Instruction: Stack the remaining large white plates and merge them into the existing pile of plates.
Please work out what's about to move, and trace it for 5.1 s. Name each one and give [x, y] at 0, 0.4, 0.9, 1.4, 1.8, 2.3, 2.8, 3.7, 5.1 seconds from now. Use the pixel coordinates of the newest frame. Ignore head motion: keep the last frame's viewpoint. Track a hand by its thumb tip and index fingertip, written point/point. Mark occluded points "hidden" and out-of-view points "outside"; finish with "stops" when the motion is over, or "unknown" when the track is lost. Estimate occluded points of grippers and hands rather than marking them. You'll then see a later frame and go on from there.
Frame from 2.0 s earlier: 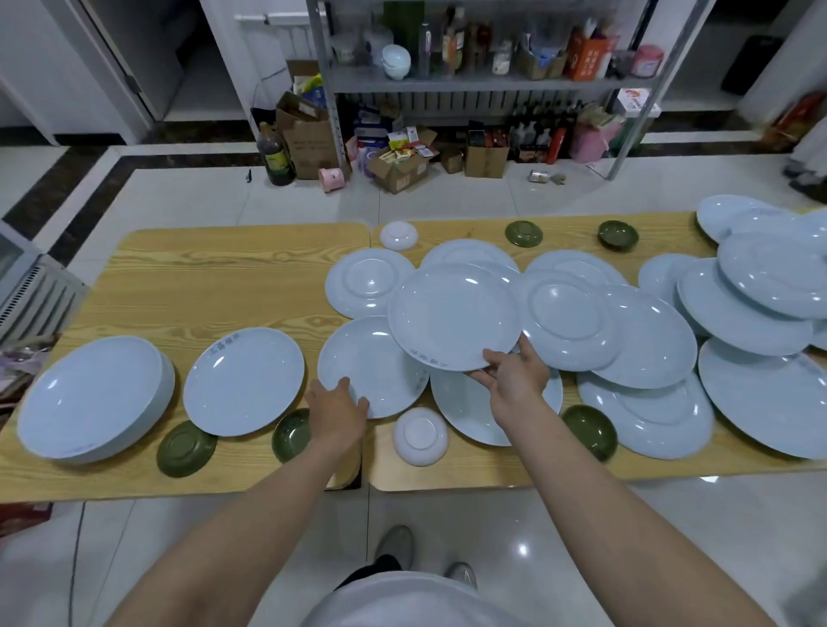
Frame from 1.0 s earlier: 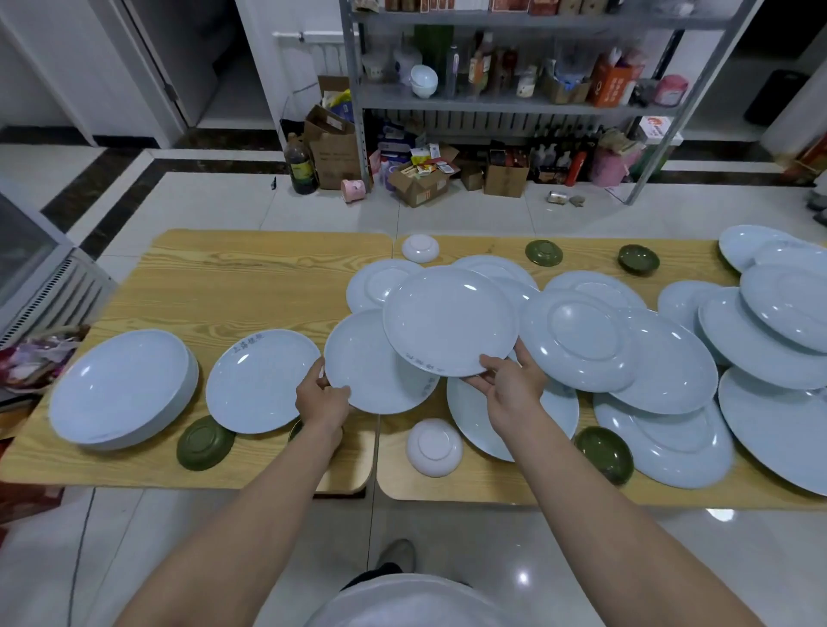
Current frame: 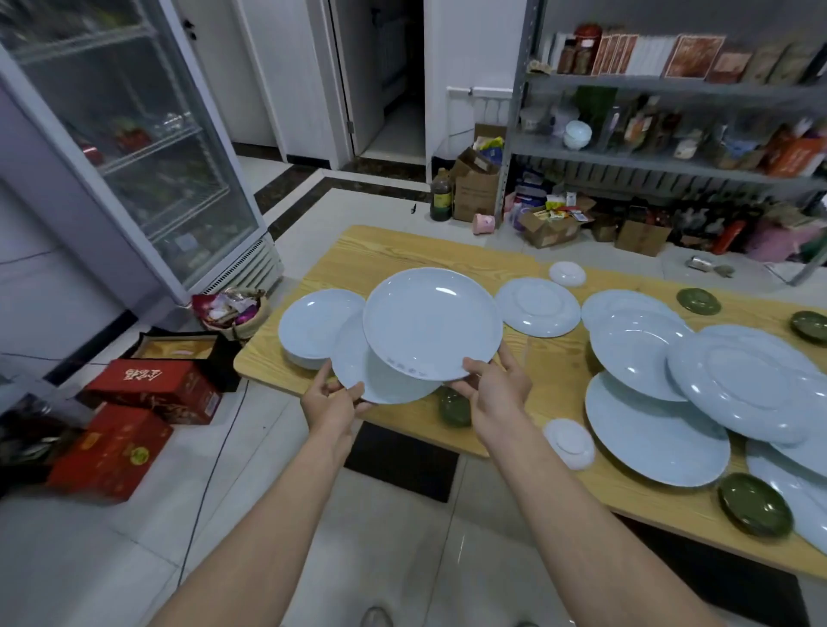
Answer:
large white plate with lettering: [433, 323] [371, 317] [349, 294] [344, 293] [332, 309] [326, 319] [324, 320] [328, 322] [315, 321]
large white plate with lettering: [384, 358] [325, 348] [307, 321] [310, 318] [311, 324] [319, 326] hidden hidden hidden
left hand: [364, 384]/[333, 360] [306, 374]/[276, 353] [291, 339]/[263, 328] [287, 333]/[268, 318] [286, 334]/[271, 323] [283, 337]/[279, 324] [279, 340]/[277, 322] [278, 344]/[276, 323] [496, 296]/[491, 269]
right hand: [458, 362]/[487, 337] [387, 356]/[419, 331] [366, 319]/[396, 304] [356, 315]/[385, 301] [343, 327]/[373, 314] [340, 336]/[365, 322] [346, 338]/[353, 323] [347, 339]/[371, 326] [521, 301]/[539, 271]

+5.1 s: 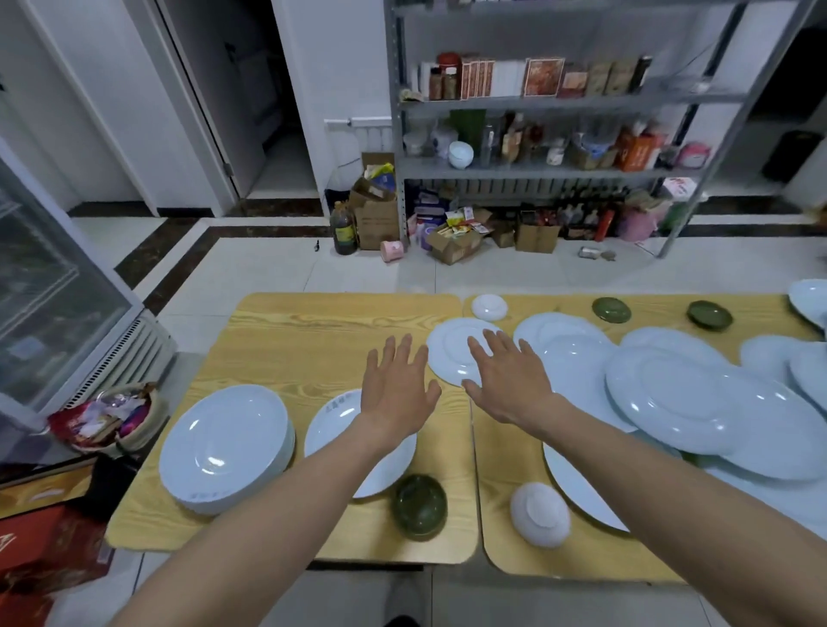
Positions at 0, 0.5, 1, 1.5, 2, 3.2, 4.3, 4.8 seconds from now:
large white plate with lettering: [463, 350] [463, 350] [466, 345] [464, 357] [454, 356] [462, 312] [472, 337] [467, 394]
left hand: [435, 376]/[420, 341] [447, 341]/[438, 314] [447, 333]/[433, 319] [450, 343]/[422, 345] [440, 342]/[415, 344] [421, 312]/[423, 299] [405, 389]/[394, 358] [399, 465]/[384, 430]
right hand: [463, 375]/[473, 334] [468, 346]/[479, 313] [479, 330]/[494, 315] [481, 339]/[494, 340] [467, 343]/[490, 344] [499, 321]/[518, 305] [494, 370]/[513, 342] [497, 433]/[516, 398]

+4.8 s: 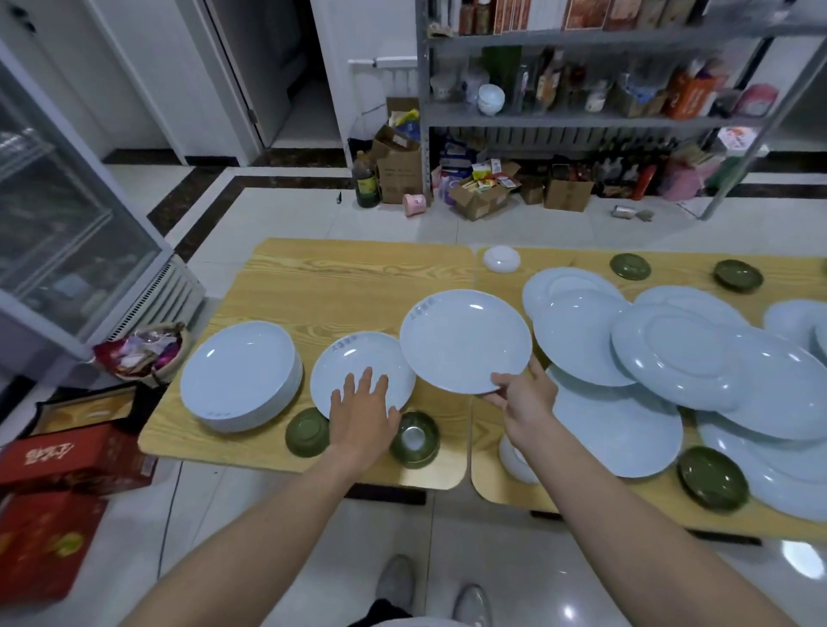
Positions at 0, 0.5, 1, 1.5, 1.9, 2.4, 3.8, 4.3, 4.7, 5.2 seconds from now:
large white plate with lettering: [465, 340] [465, 356] [457, 360] [458, 367] [456, 357] [451, 342] [346, 302] [320, 330] [289, 355] [280, 362]
large white plate with lettering: [362, 374] [362, 374] [362, 374] [359, 372] [360, 367] [354, 354] [217, 350] [220, 371] stops
left hand: [393, 401]/[382, 370] [372, 409]/[357, 400] [367, 416]/[350, 412] [362, 416]/[337, 402] [354, 401]/[328, 383] [348, 397]/[308, 374] [200, 394]/[168, 381] [198, 407]/[178, 395] [203, 412]/[183, 397] [206, 411]/[187, 396]
right hand: [488, 377]/[512, 345] [480, 393]/[511, 363] [467, 394]/[498, 370] [464, 401]/[497, 376] [463, 392]/[495, 366] [466, 381]/[501, 350] [330, 341]/[384, 309] [297, 365]/[351, 335] [266, 385]/[318, 353] [258, 391]/[303, 367]

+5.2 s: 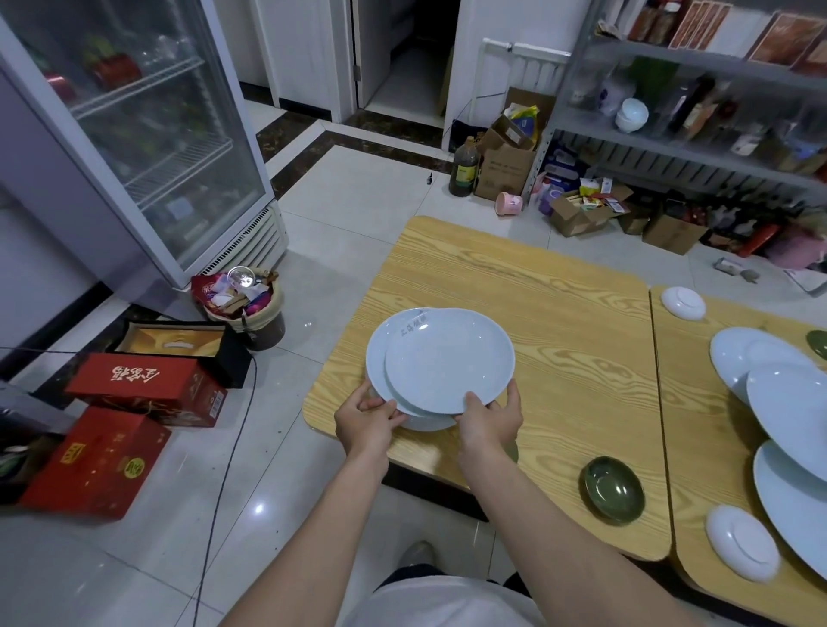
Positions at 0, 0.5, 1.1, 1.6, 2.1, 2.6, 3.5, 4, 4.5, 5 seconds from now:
large white plate with lettering: [450, 361] [431, 360] [427, 359] [411, 353] [411, 353] [411, 353] hidden hidden hidden hidden
left hand: [396, 403]/[370, 378] [393, 404]/[366, 377] [390, 406]/[364, 379] [513, 399]/[495, 367] outside outside outside outside outside outside
right hand: [466, 398]/[510, 382] [475, 400]/[472, 395] [459, 398]/[473, 386] [546, 427]/[557, 382] outside outside outside outside outside outside

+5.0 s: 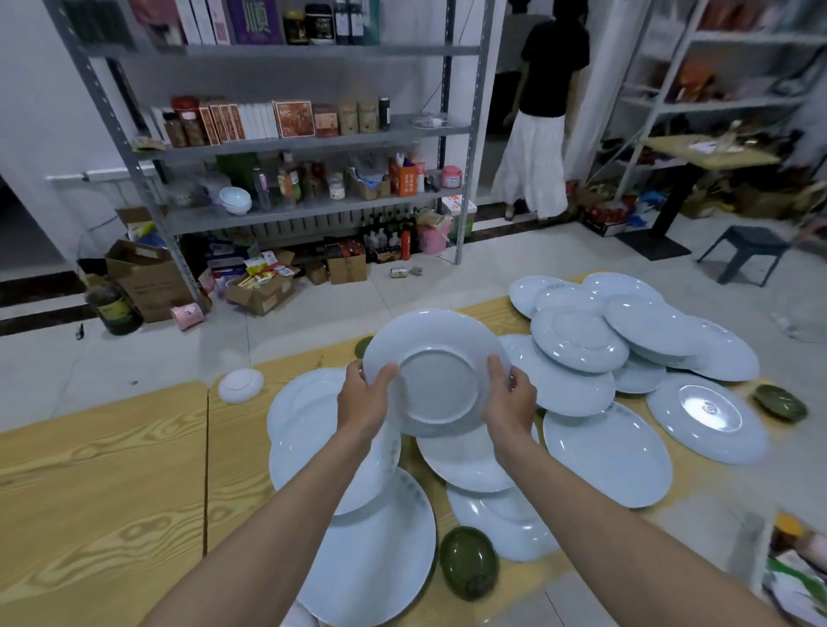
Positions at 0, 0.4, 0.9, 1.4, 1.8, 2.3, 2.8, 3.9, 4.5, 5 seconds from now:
large white plate with lettering: [435, 372] [441, 392] [487, 433] [718, 449] outside [816, 354] [785, 321] [759, 309] [739, 288] [679, 290]
large white plate with lettering: [653, 324] [653, 324] [653, 324] [653, 324] [653, 324] [653, 324] [653, 324] [655, 326] [654, 317] [607, 334]
left hand: [389, 359]/[374, 360] [375, 385]/[374, 365] [414, 435]/[433, 404] [624, 436]/[605, 390] [736, 429]/[709, 386] [715, 360]/[696, 332] [691, 344]/[667, 324] [664, 353]/[630, 329] [665, 342]/[618, 324] [625, 371]/[571, 352]
right hand: [493, 354]/[498, 368] [509, 407]/[510, 384] [531, 487]/[551, 437] [764, 518]/[802, 481] outside outside [813, 359]/outside [794, 337]/[806, 324] [776, 316]/[786, 299] [721, 323]/[726, 291]

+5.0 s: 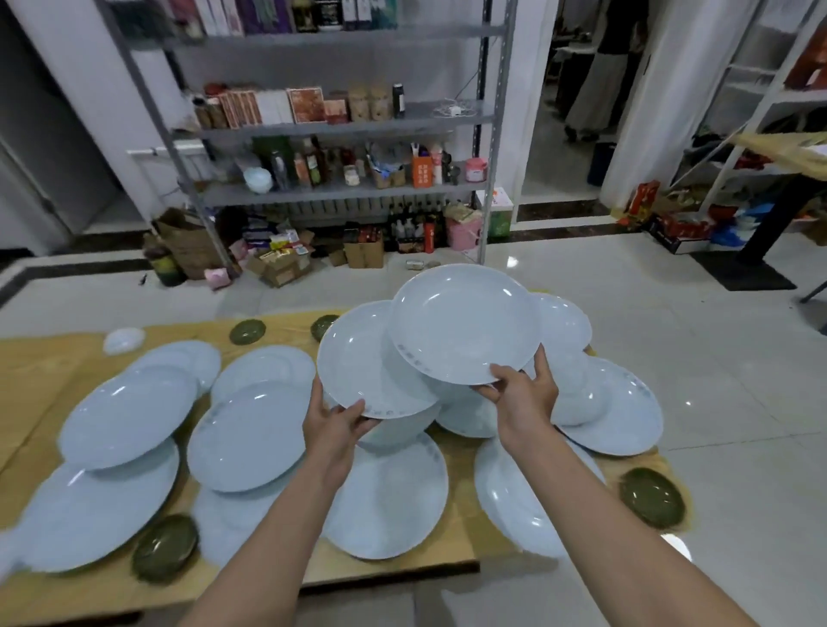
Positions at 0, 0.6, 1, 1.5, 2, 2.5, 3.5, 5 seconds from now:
large white plate with lettering: [465, 323] [59, 420] outside outside outside outside outside outside
large white plate with lettering: [379, 361] [38, 491] outside outside outside outside outside hidden
left hand: [365, 405]/[323, 372] [13, 564]/outside outside outside outside outside outside outside
right hand: [488, 372]/[528, 334] [170, 439]/[219, 378] [19, 438]/[78, 382] outside/[11, 360] outside outside outside [9, 426]/[53, 379]

